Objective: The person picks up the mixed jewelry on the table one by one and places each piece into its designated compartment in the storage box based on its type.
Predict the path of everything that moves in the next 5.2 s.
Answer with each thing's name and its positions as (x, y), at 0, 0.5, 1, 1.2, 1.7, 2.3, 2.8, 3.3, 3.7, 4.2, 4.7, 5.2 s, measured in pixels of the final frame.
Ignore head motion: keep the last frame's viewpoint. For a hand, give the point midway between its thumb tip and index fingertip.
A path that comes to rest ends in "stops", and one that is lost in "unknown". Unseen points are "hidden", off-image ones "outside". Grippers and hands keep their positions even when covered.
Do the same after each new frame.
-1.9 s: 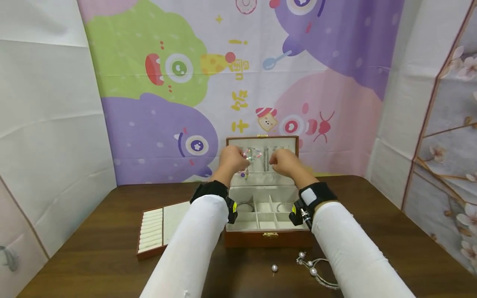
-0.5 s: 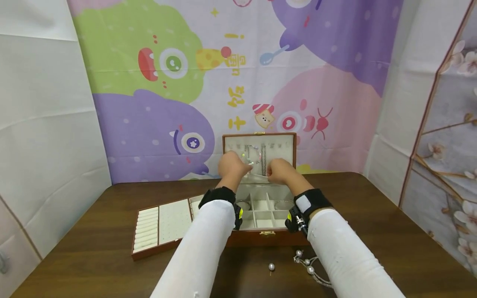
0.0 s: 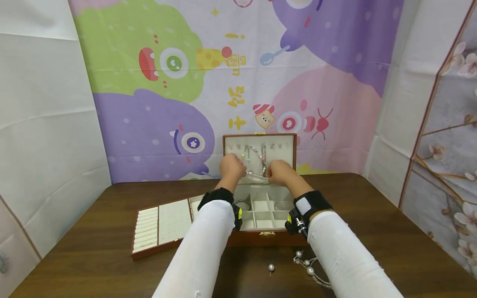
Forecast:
silver bangle with pearl ends: (320, 272) (320, 272) (320, 272) (320, 272) (320, 272) (320, 272) (320, 272) (320, 272) (320, 272) (320, 272) (324, 275) (318, 254)
left hand: (241, 167) (250, 173) (247, 172) (246, 174) (246, 172) (241, 180) (236, 199) (227, 215) (223, 219) (225, 223) (226, 223) (230, 220)
right hand: (269, 177) (269, 177) (266, 176) (265, 173) (267, 170) (274, 179) (282, 202) (291, 226) (304, 242) (314, 251) (315, 251) (313, 232)

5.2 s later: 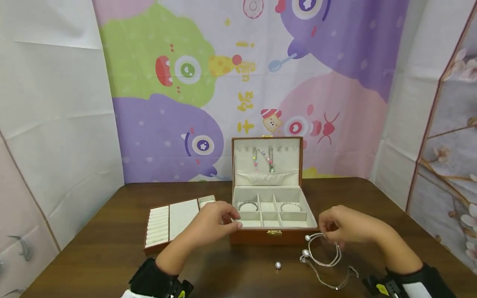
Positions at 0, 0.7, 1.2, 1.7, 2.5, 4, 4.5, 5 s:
silver bangle with pearl ends: (324, 250) (280, 202) (273, 198) (272, 197) (279, 191) (296, 219) stops
left hand: (238, 217) (263, 196) (261, 198) (258, 195) (269, 184) (289, 207) (292, 203) (284, 202)
right hand: (320, 231) (286, 196) (280, 195) (279, 194) (304, 198) (302, 206) stops

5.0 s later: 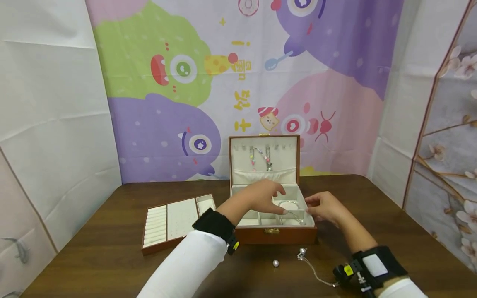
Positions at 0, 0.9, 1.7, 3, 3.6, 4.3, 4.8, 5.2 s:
thin silver chain necklace: (316, 276) (316, 276) (316, 276) (321, 279) (324, 247) (311, 237) (304, 236) (283, 235)
left hand: (281, 201) (249, 216) (242, 218) (245, 223) (245, 224) (275, 206) (281, 209) (272, 202)
right hand: (299, 204) (299, 204) (304, 220) (307, 253) (311, 223) (298, 199) (289, 194) (288, 196)

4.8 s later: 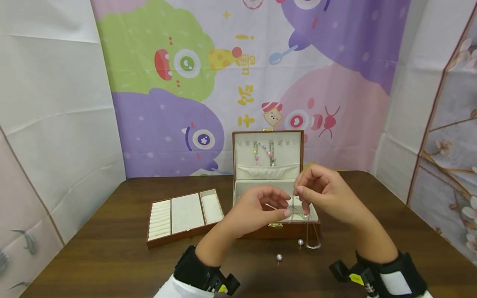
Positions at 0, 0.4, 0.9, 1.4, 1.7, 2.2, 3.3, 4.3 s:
thin silver chain necklace: (310, 230) (289, 229) (289, 236) (279, 235) (275, 235) (274, 233) (286, 232) (284, 211)
left hand: (285, 204) (276, 198) (265, 186) (269, 192) (269, 192) (269, 199) (270, 198) (238, 193)
right hand: (293, 190) (292, 191) (276, 200) (268, 201) (268, 202) (273, 196) (273, 206) (272, 169)

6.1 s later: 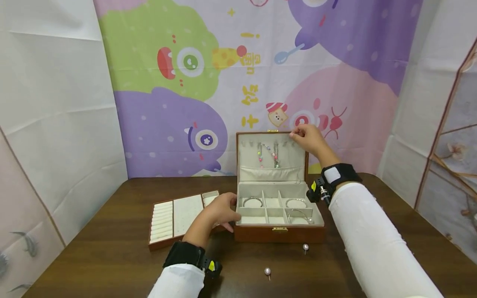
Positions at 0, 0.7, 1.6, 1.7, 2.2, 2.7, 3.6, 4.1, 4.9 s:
left hand: (238, 207) (239, 207) (238, 207) (238, 207) (239, 208) (239, 208) (239, 208) (238, 208) (261, 170)
right hand: (286, 136) (288, 141) (296, 153) (297, 162) (299, 178) (298, 180) (296, 181) (295, 176) (293, 171)

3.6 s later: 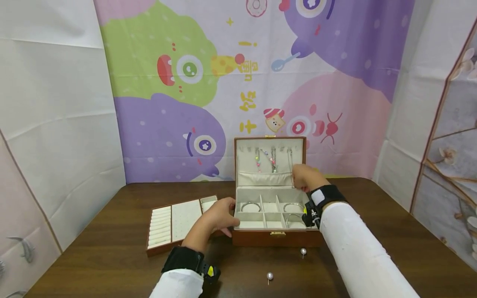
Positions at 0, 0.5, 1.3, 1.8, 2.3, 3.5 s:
left hand: (237, 212) (236, 212) (259, 174) (265, 167) (264, 172) (264, 181)
right hand: (293, 185) (292, 180) (291, 175) (288, 174) (286, 174) (282, 148)

